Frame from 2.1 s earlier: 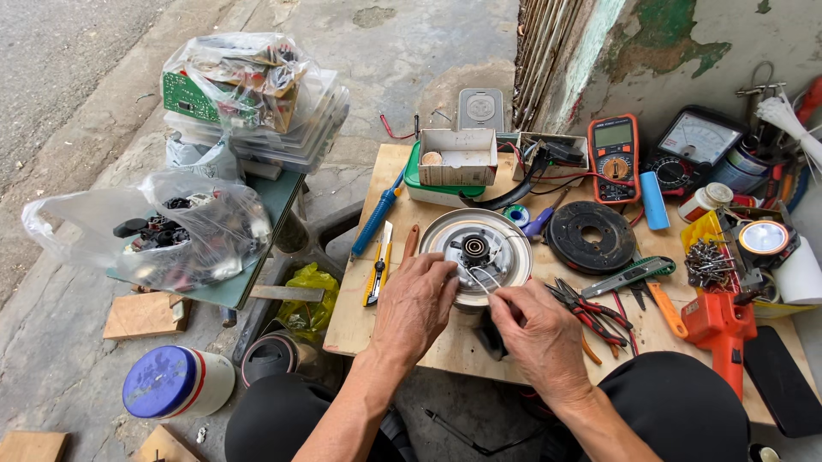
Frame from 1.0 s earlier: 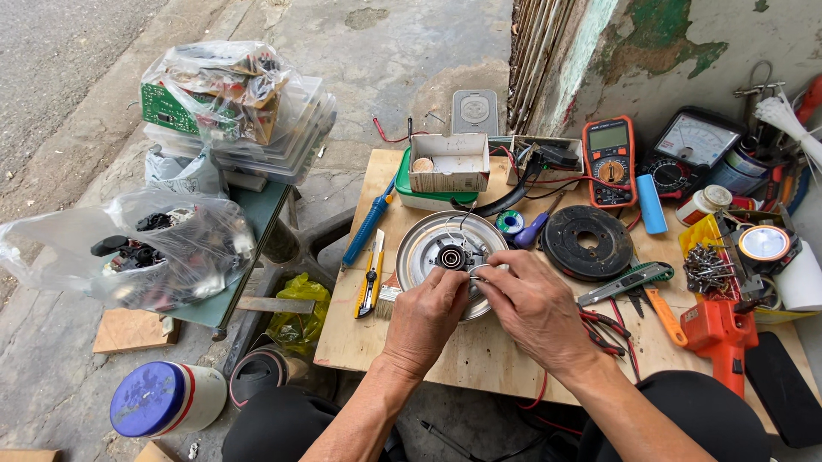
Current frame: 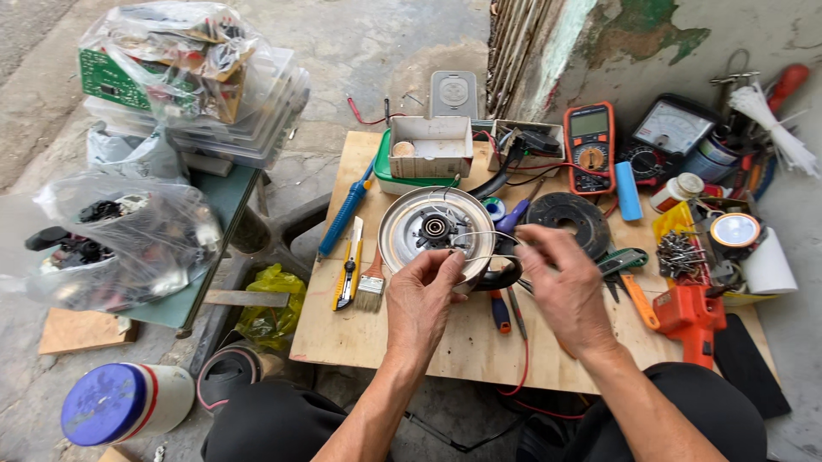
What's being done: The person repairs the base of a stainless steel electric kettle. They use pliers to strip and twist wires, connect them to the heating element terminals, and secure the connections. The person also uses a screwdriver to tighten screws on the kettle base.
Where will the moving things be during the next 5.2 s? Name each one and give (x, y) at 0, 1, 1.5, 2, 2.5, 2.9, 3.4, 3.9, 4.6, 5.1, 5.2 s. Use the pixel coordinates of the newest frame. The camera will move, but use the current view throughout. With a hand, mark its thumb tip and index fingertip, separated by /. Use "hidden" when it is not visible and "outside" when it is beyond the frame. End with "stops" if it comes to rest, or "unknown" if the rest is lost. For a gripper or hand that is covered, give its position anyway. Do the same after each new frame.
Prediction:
red and black long-nose pliers: (576, 312) (561, 304) (521, 343) (509, 347) stops
thin white wire: (489, 245) (496, 252) (494, 244) (499, 249) stops
left hand: (462, 254)/(462, 252) (476, 262)/(473, 254) (489, 269)/(486, 263) (485, 277)/(483, 275) stops
right hand: (522, 246)/(518, 230) (557, 305)/(570, 303) (518, 350)/(493, 358) (504, 351)/(481, 360) (503, 346)/(484, 367) (502, 343)/(483, 367) (502, 343)/(489, 368) (499, 342)/(491, 371) stops

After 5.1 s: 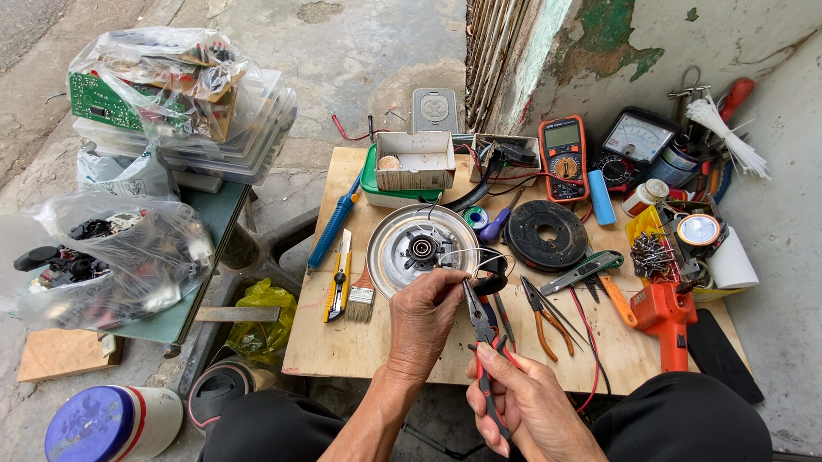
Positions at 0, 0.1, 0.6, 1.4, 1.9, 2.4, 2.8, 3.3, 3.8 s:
red and black long-nose pliers: (488, 343) (488, 343) (487, 342) (503, 335) (502, 333) (504, 333) (575, 317) (562, 330) (550, 342)
thin white wire: (485, 258) (485, 258) (484, 258) (478, 258) (478, 258) (478, 258) (478, 258) (475, 257) (463, 253)
left hand: (468, 283)/(467, 283) (468, 282)/(467, 282) (467, 283)/(467, 282) (468, 283)/(476, 275) (470, 282)/(477, 275) (471, 281)/(477, 277) (471, 271)/(468, 276) (465, 261)/(463, 264) (460, 253)/(458, 250)
right hand: (479, 346)/(472, 372) (480, 346)/(472, 371) (479, 346)/(472, 372) (502, 341)/(491, 369) (500, 336)/(495, 366) (503, 336)/(497, 364) (564, 321)/(568, 354) (491, 273)/(477, 246) (473, 259)/(466, 249)

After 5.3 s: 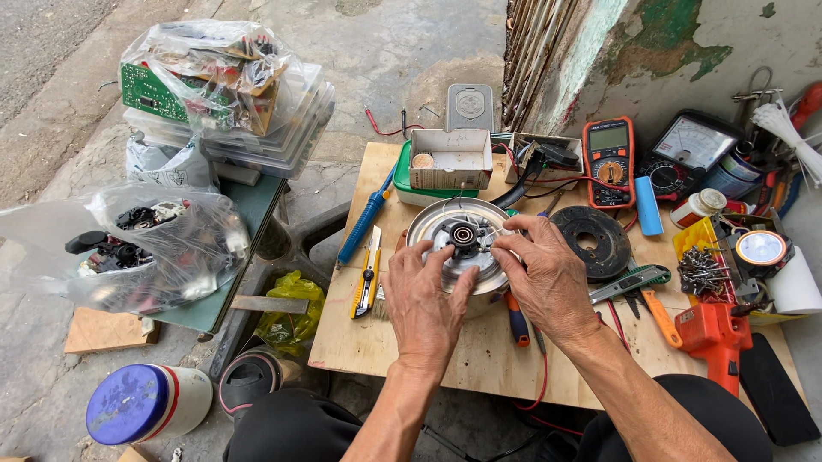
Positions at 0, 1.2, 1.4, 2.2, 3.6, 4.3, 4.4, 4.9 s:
stainless steel electric kettle: (461, 252) (466, 262) (468, 263) (467, 263) (469, 256) (471, 254) (469, 252) (494, 253)
thin white wire: (496, 236) (499, 240) (501, 240) (501, 243) (502, 234) (515, 251) (516, 253) (525, 266)
left hand: (475, 270)/(452, 250) (488, 289)/(439, 243) (489, 290)/(441, 242) (489, 292)/(443, 244) (474, 270)/(458, 214) (481, 262)/(482, 228) (479, 261)/(481, 227) (445, 229)/(440, 208)
right hand: (495, 247)/(496, 248) (496, 260)/(492, 260) (496, 262)/(493, 263) (498, 265)/(495, 265) (495, 253)/(492, 253) (500, 252)/(501, 255) (503, 251)/(503, 254) (524, 223)/(550, 197)

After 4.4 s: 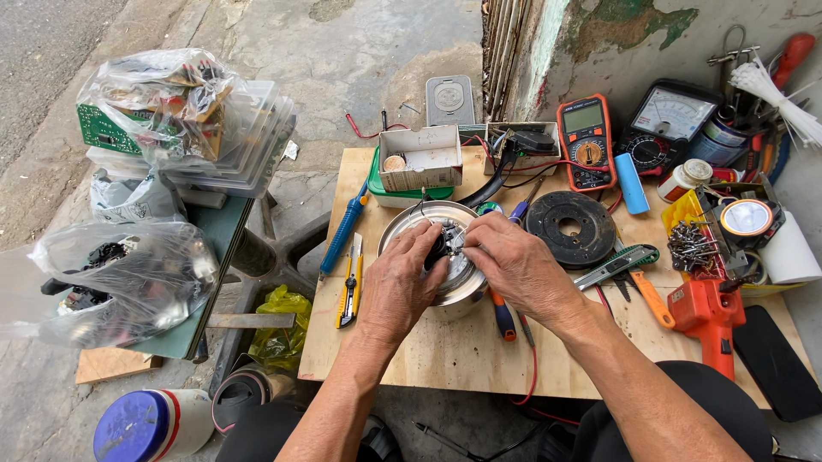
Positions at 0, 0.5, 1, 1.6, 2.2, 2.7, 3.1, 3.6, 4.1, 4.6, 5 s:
stainless steel electric kettle: (434, 253) (458, 250) (462, 250) (470, 253) stops
left hand: (445, 261)/(443, 226) (405, 233)/(400, 211) (392, 232)/(390, 208) (392, 237)/(403, 214) (396, 242)/(408, 222) stops
right hand: (465, 248)/(466, 252) (482, 218)/(511, 188) (509, 207)/(505, 218) (517, 211)/(515, 231) (522, 213)/(521, 230) stops

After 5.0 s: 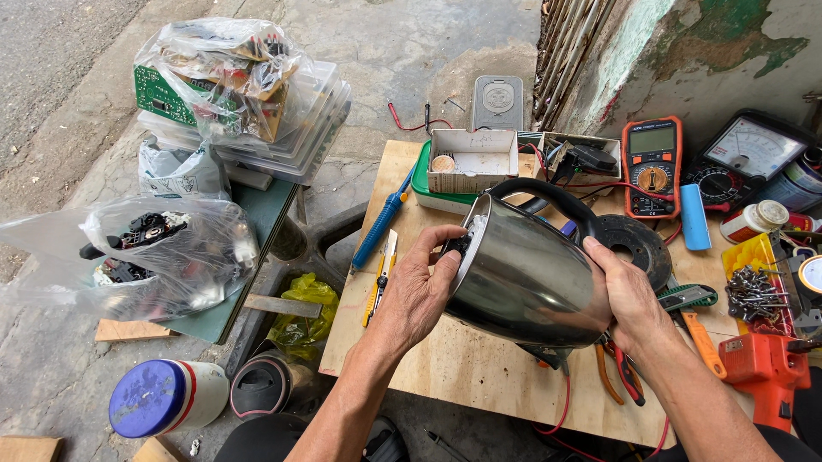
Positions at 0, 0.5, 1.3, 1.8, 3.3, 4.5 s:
stainless steel electric kettle: (528, 275) (529, 274) (527, 278) (520, 302) (464, 307) (474, 309)
red and black long-nose pliers: (620, 363) (620, 363) (620, 363) (620, 363) (621, 355) (694, 368)
left hand: (458, 255)/(468, 232) (457, 253)/(469, 234) (455, 256)/(466, 236) (459, 276)/(460, 259) (406, 284)/(403, 260) (426, 268)/(439, 252)
right hand: (586, 236)/(579, 254) (585, 236)/(578, 254) (581, 240)/(572, 258) (569, 265)/(564, 274) (617, 338)/(630, 333) (652, 363)/(639, 336)

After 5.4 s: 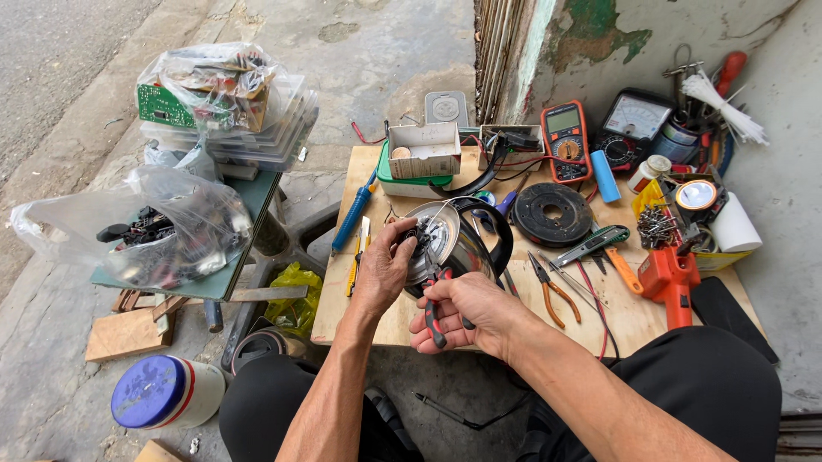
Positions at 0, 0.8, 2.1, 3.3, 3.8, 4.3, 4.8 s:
red and black long-nose pliers: (439, 285) (434, 284) (475, 193) (496, 251) (516, 255) (530, 250) (507, 240)
left hand: (414, 241)/(417, 219) (415, 241)/(418, 219) (422, 232)/(428, 208) (455, 258)/(410, 213) (459, 312)/(427, 231) (454, 310)/(403, 221) (448, 307)/(395, 225)
right hand: (424, 291)/(420, 307) (418, 285)/(413, 301) (465, 222)/(483, 227) (490, 253)/(487, 260) (505, 273)/(512, 285) (524, 273)/(533, 282) (518, 259)/(510, 257)

